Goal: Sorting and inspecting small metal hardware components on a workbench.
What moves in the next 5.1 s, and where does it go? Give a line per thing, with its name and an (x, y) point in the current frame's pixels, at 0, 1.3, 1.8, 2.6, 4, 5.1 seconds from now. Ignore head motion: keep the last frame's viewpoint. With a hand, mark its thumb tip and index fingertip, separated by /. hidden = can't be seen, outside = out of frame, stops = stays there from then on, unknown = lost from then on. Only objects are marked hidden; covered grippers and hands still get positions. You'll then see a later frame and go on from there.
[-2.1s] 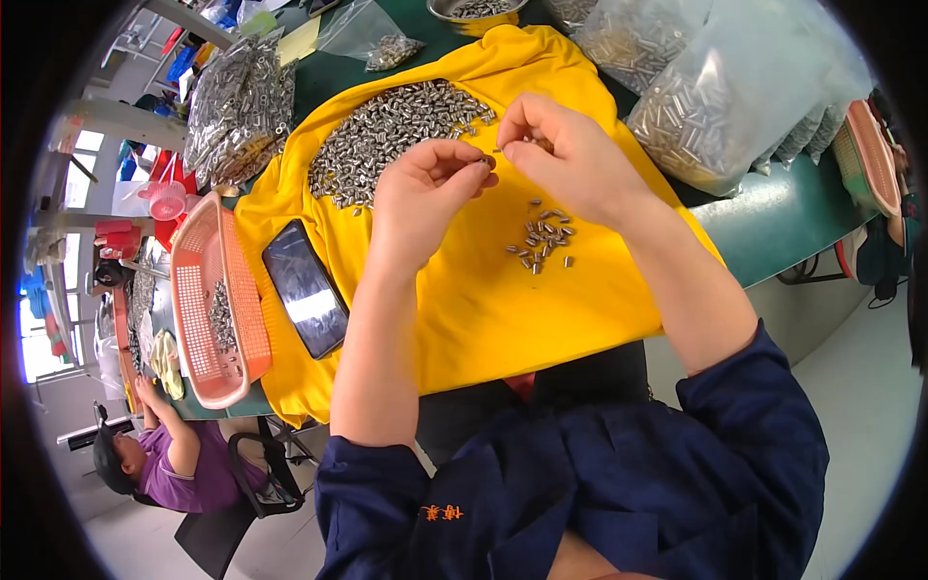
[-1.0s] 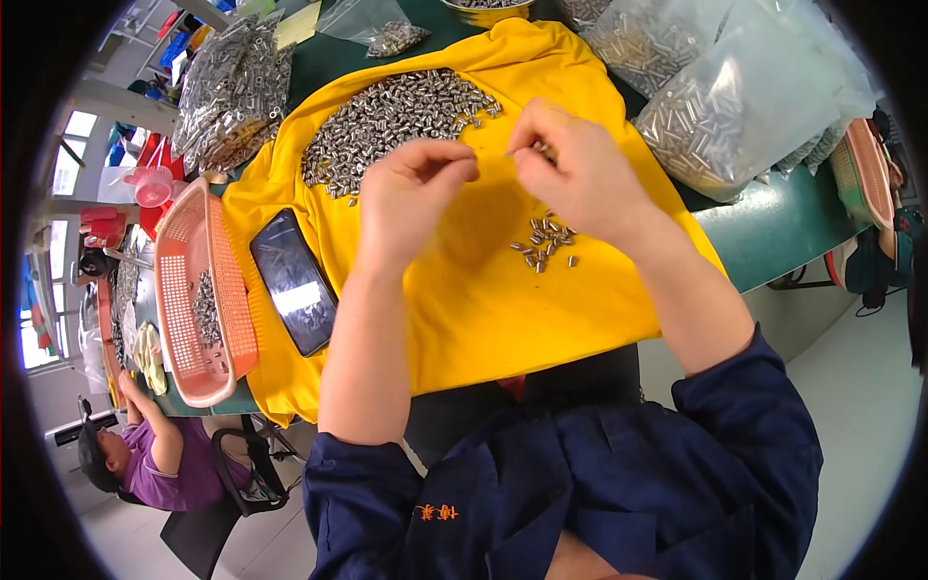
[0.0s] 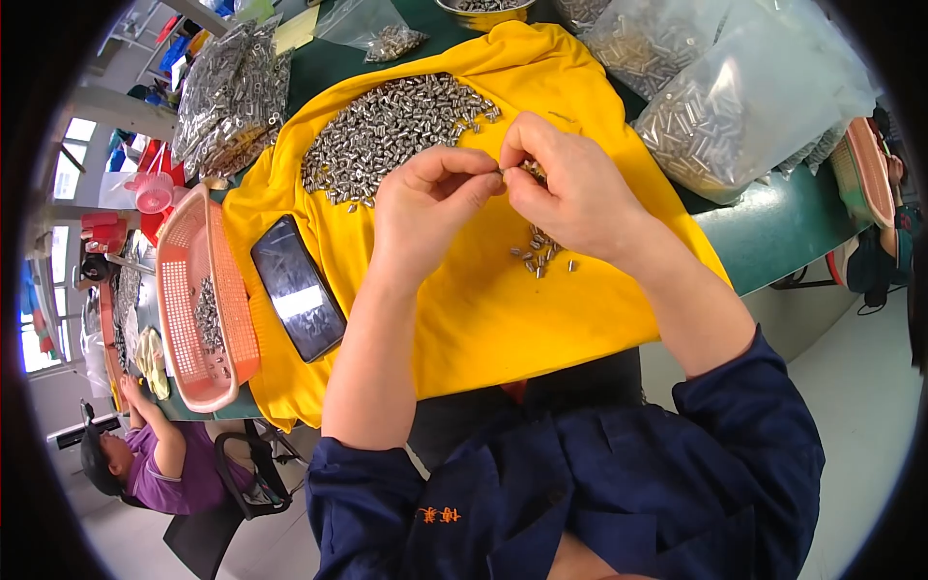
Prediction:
thin metal pin: (502, 171) (501, 172) (517, 144) (515, 126) (503, 168) (505, 157)
handful of small metal sleeves: (534, 171) (536, 169) (544, 151) (557, 123) (545, 158) (545, 151)
left hand: (490, 182)/(489, 165) (477, 174)/(481, 163) (476, 174)/(478, 165) (423, 182)/(434, 175) (487, 182)/(490, 164) (483, 187)/(492, 171)
right hand: (515, 173)/(519, 163) (514, 176)/(518, 167) (525, 146)/(527, 146) (530, 130)/(533, 127) (518, 170)/(519, 165) (520, 158)/(523, 153)

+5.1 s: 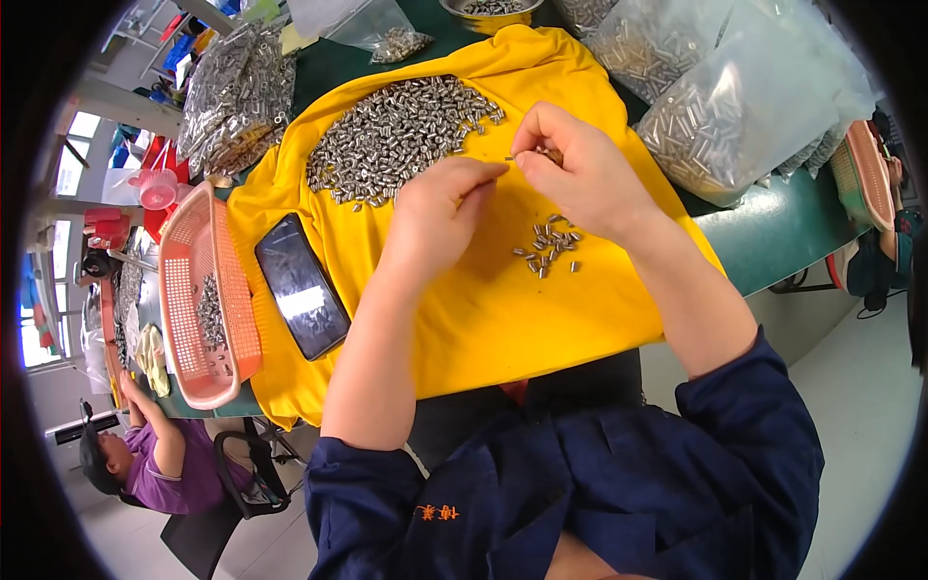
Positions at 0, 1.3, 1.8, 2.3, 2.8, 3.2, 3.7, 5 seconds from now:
thin metal pin: (509, 158) (501, 170) (532, 116) (529, 109) (530, 123) (516, 129) hidden (499, 172)
handful of small metal sleeves: (548, 152) (532, 168) (543, 153) (554, 138) (565, 123) hidden hidden (525, 169)
small metal sleeve: hidden hidden hidden hidden hidden (483, 144) (486, 161) (489, 175)
left hand: (487, 188)/(496, 173) (488, 175)/(490, 162) (502, 192)/(506, 180) (454, 163)/(458, 149) (450, 159)/(453, 154) (479, 152)/(479, 138) (473, 167)/(478, 151) (488, 181)/(486, 169)
right hand: (524, 159)/(527, 155) (515, 174)/(519, 166) (542, 115)/(540, 120) (539, 112)/(540, 113) (543, 122)/(544, 118) (530, 129)/(532, 127) (521, 153)/(522, 153) (511, 175)/(514, 167)

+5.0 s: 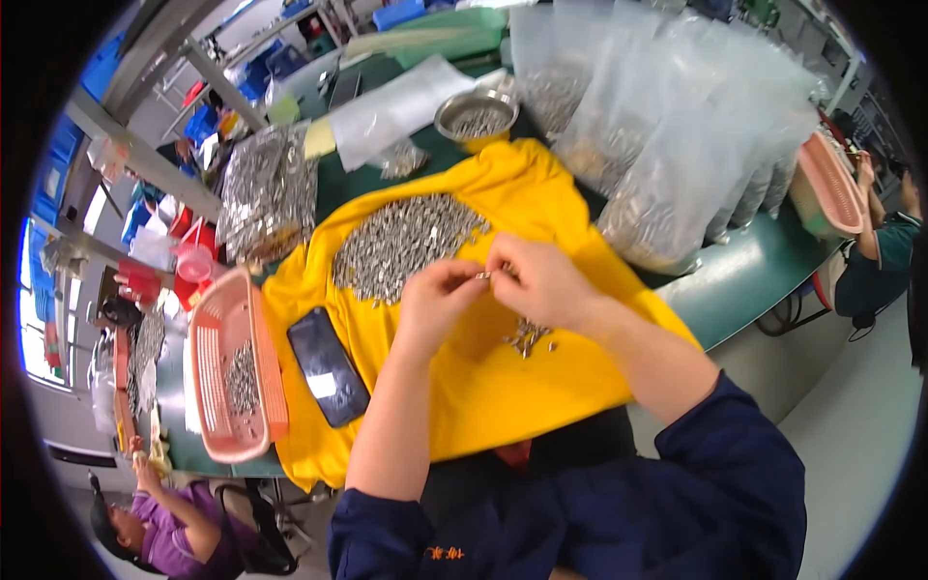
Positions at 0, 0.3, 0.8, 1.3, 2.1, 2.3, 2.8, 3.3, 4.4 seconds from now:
thin metal pin: (489, 274) (488, 271) (496, 264) (504, 254) (493, 267) (493, 268) (515, 220) (506, 202) hidden
left hand: (482, 281)/(480, 270) (483, 278)/(480, 268) (487, 272)/(483, 264) (478, 273)/(479, 261) (477, 272)/(477, 259) (482, 273)/(480, 261) (482, 278)/(482, 268) (539, 270)/(534, 260) (423, 436)/(418, 424)
right hand: (499, 275)/(501, 269) (495, 274)/(498, 267) (502, 262)/(503, 261) (508, 254)/(511, 252) (503, 268)/(503, 262) (502, 271)/(503, 262) (520, 223)/(514, 228) (518, 203)/(515, 202) outside

